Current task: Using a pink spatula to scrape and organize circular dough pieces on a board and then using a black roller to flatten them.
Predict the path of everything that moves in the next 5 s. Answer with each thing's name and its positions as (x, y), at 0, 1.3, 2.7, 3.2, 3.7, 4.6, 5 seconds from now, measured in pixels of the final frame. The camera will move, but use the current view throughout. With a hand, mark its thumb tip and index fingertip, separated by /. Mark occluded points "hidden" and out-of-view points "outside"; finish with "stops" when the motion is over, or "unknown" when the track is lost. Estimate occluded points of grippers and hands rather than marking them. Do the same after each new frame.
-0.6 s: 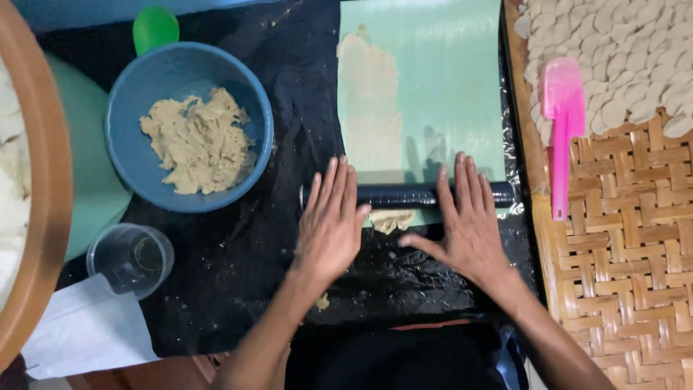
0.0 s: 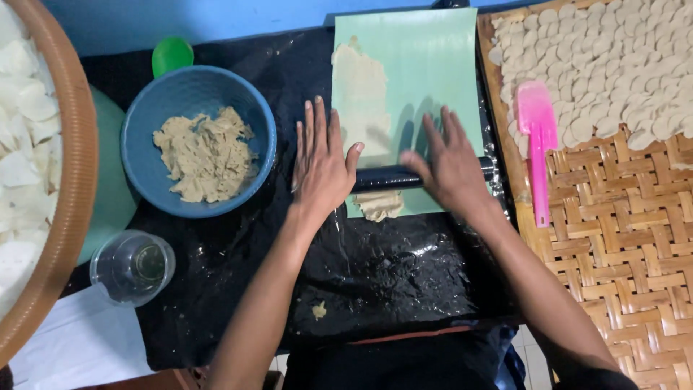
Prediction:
black roller: (395, 175) (400, 246) (331, 189) stops
small beige dough piece: (379, 206) (379, 206) (404, 240) (417, 190) (423, 197) (411, 203) (400, 206)
left hand: (359, 142)/(330, 110) (348, 275)/(348, 239) (314, 258)/(303, 235) stops
right hand: (400, 161)/(429, 114) (434, 265)/(444, 230) (428, 240)/(418, 221) (418, 212)/(412, 200) (421, 211)/(443, 191) (428, 203)/(427, 193) (415, 214)/(423, 208)

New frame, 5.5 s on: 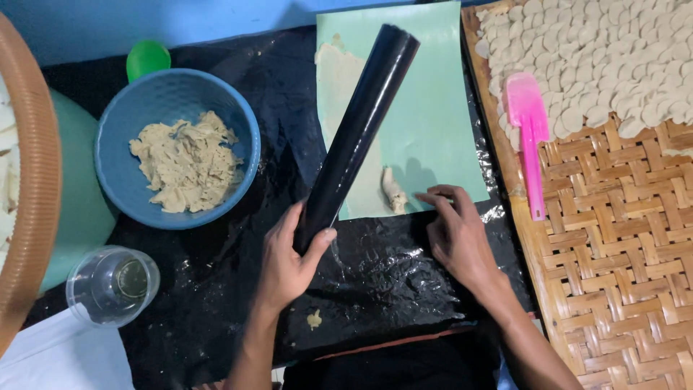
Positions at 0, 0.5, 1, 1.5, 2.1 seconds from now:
black roller: (355, 141) (399, 195) (389, 195) (382, 164) (384, 134)
small beige dough piece: (393, 191) (393, 191) (390, 186) (388, 177) (387, 185)
left hand: (330, 230)/(313, 196) (328, 218)/(357, 180) (371, 217)/(358, 171) (379, 136)/(359, 94) (377, 146)/(365, 121)
right hand: (440, 227)/(422, 194) (432, 231)/(426, 209) (413, 201)/(426, 159) (418, 133)/(427, 100) (460, 36)/(458, 28)

